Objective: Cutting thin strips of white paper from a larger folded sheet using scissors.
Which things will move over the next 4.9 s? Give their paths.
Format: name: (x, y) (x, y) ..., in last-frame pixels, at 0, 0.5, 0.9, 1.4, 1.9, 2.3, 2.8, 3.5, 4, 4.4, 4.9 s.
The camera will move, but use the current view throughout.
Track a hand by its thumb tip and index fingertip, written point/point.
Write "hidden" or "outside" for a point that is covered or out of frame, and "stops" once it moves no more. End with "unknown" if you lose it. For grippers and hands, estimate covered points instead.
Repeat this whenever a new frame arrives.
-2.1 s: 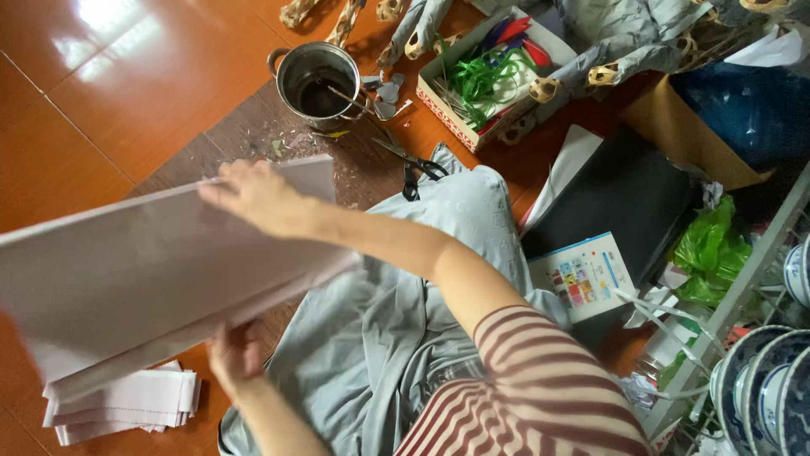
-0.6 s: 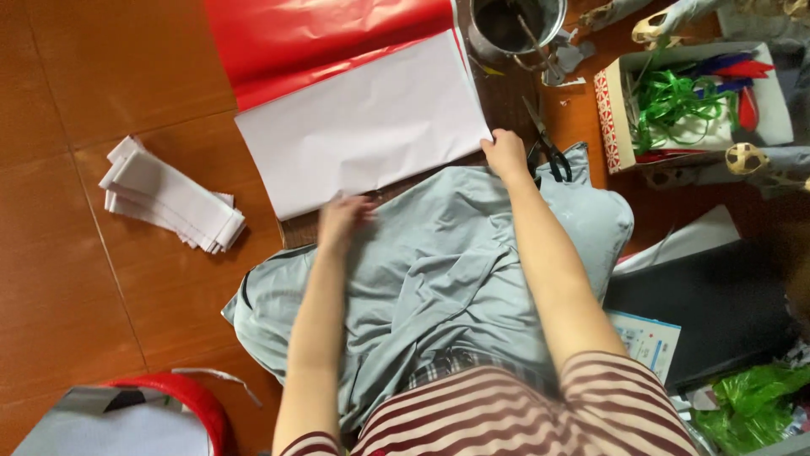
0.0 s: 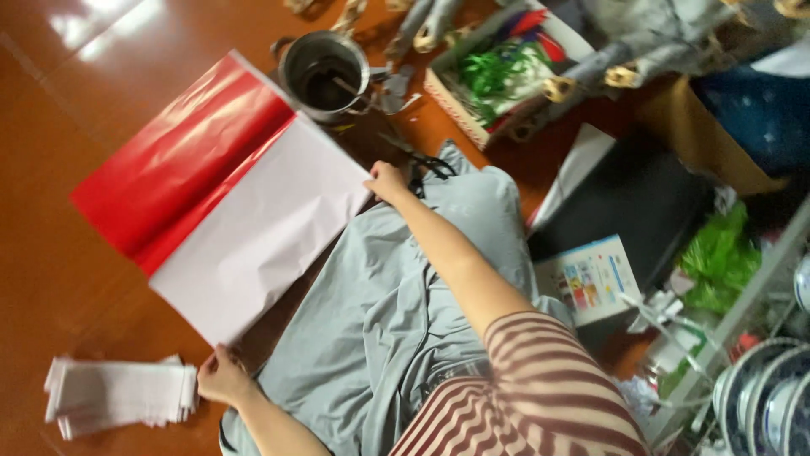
large folded red-and-white paper sheet: (234, 203) (235, 207) (232, 212) (229, 221) (242, 220) (244, 222) (241, 217) (246, 218) (241, 214) (234, 202) (220, 206)
left hand: (221, 340)/(225, 346) (228, 345)/(230, 351) (230, 345)/(224, 356) (221, 346)/(219, 355) (214, 341)/(218, 348) (221, 338)/(220, 345) (225, 336)/(209, 339) (282, 305)/(257, 289) (279, 302)/(236, 295) (284, 302)/(239, 292) (277, 304)/(242, 295)
right hand: (363, 182)/(371, 175) (367, 186)/(372, 188) (369, 187)/(374, 187) (354, 178)/(360, 175) (355, 180)/(349, 165) (358, 182)/(348, 169) (352, 172)/(352, 166) (268, 306)/(278, 305) (319, 179)/(347, 198) (275, 154)/(290, 154) unknown

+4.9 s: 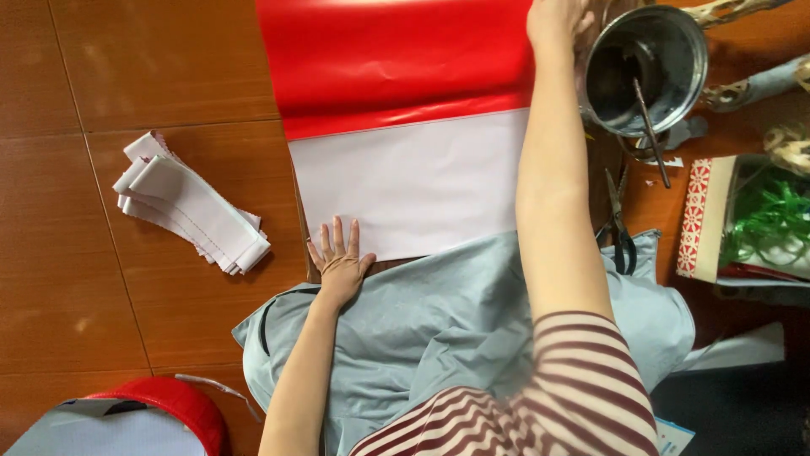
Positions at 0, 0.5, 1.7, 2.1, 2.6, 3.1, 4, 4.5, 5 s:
large folded red-and-white paper sheet: (405, 127) (422, 138) (444, 178) (451, 188) (443, 177) (443, 177) (431, 190) stops
left hand: (375, 256)/(356, 223) (376, 252)/(356, 220) (307, 241)/(304, 228) (332, 237)/(323, 233) (338, 243)/(328, 240) (347, 242)/(329, 232) (332, 242)/(319, 238) (331, 247)/(318, 243) (333, 253)/(319, 250)

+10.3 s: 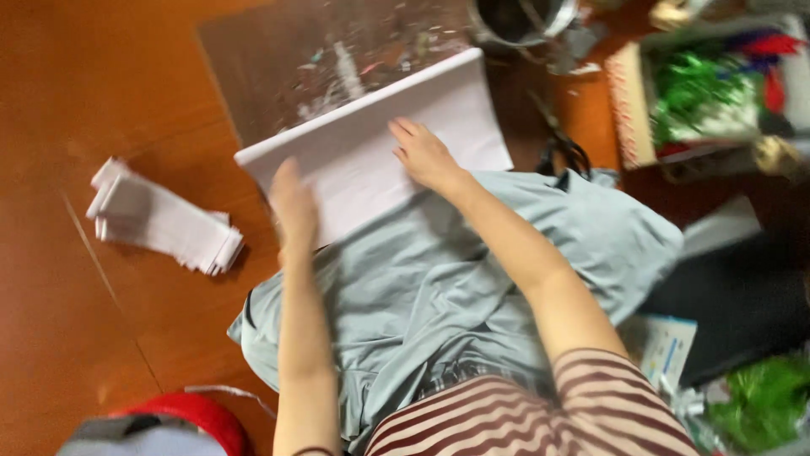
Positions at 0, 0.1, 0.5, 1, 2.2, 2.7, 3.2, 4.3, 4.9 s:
large folded red-and-white paper sheet: (380, 146) (373, 153) (372, 154) (378, 157) (380, 176) (381, 174) (381, 168) (376, 172) (369, 158)
black-handled scissors: (558, 139) (558, 139) (558, 139) (558, 139) (541, 156) hidden hidden (409, 276) (371, 292)
left hand: (308, 185)/(292, 160) (331, 166)/(316, 136) (311, 159)/(291, 135) (292, 164)/(261, 144) (298, 252)/(296, 252) (304, 244)/(299, 244) (315, 234)/(309, 226) (311, 235)/(302, 226) (304, 232)/(299, 225)
right hand: (397, 150)/(393, 127) (363, 141)/(350, 113) (361, 135)/(357, 99) (441, 88)/(462, 54) (528, 160)/(525, 136) unknown

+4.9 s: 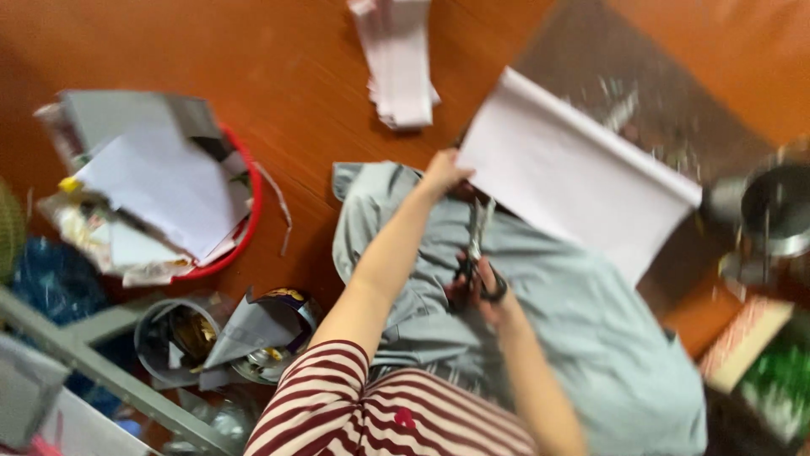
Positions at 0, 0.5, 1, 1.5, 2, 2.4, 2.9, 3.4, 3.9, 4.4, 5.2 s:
large folded red-and-white paper sheet: (580, 175) (595, 165) (588, 167) (585, 163) (587, 161) (581, 165) (583, 163) (582, 156) (584, 154) (590, 146) (584, 164)
black-handled scissors: (475, 257) (481, 220) (482, 214) (476, 210) (483, 197) (478, 201) (481, 183) (486, 156) (496, 134) (512, 109) (490, 144)
folded white paper strip with red inside: hidden hidden hidden hidden hidden hidden hidden hidden hidden (477, 123) (448, 99)
left hand: (473, 170)/(473, 162) (479, 166)/(478, 153) (479, 170)/(473, 158) (476, 170)/(471, 156) (474, 170)/(470, 155) (470, 168)/(467, 143) (469, 168)/(469, 142) (468, 166)/(470, 142) (467, 167)/(470, 137) (466, 166)/(468, 136) (443, 144)/(437, 106)
right hand: (486, 259)/(462, 256) (486, 219)/(465, 224) (483, 206)/(466, 217) (462, 207)/(458, 217) (471, 189)/(462, 194) (466, 194)/(460, 205) (466, 180)/(463, 189) (467, 157)/(473, 156) (475, 136)/(501, 117) (489, 109)/(513, 95) (476, 149)/(498, 126)

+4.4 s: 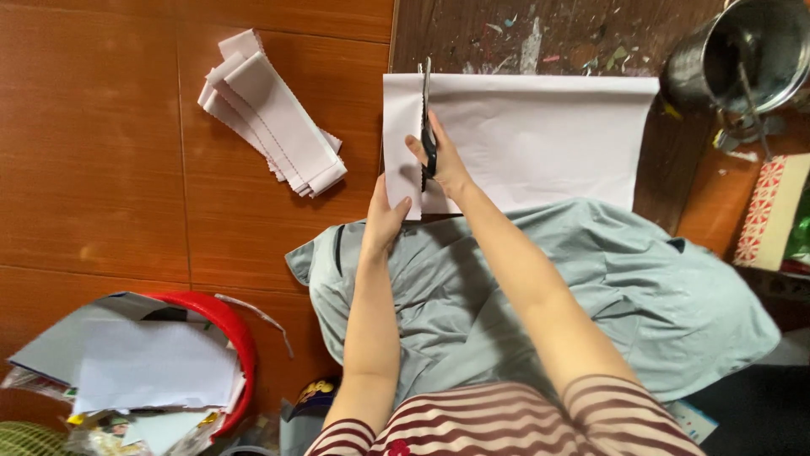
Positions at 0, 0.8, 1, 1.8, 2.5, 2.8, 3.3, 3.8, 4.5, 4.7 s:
large folded red-and-white paper sheet: (519, 142) (522, 163) (522, 163) (547, 176) (540, 172) (539, 170) (539, 173) (508, 156) (511, 168) (512, 167)
black-handled scissors: (427, 127) (421, 175) (428, 251) (456, 287) (454, 282) (458, 283) (464, 284) (446, 268) (444, 249) (444, 247)
folded white paper strip with red inside: (402, 146) (363, 135) (333, 125) (279, 120) stops
left hand: (409, 201)/(397, 170) (377, 190)/(352, 158) (354, 185)/(321, 161) (433, 197)/(422, 188) (434, 194)/(427, 190) (432, 199)/(431, 183) (434, 205)/(433, 190) (422, 201)/(415, 185) (429, 200)/(418, 184) (430, 200)/(418, 184)
right hand: (403, 141)/(423, 110) (409, 189)/(421, 152) (421, 266)/(429, 229) (451, 304)/(449, 265) (450, 299)/(450, 262) (454, 300)/(452, 261) (449, 301)/(448, 277) (441, 282)/(442, 250) (441, 253)/(442, 227) (437, 257)/(438, 227)

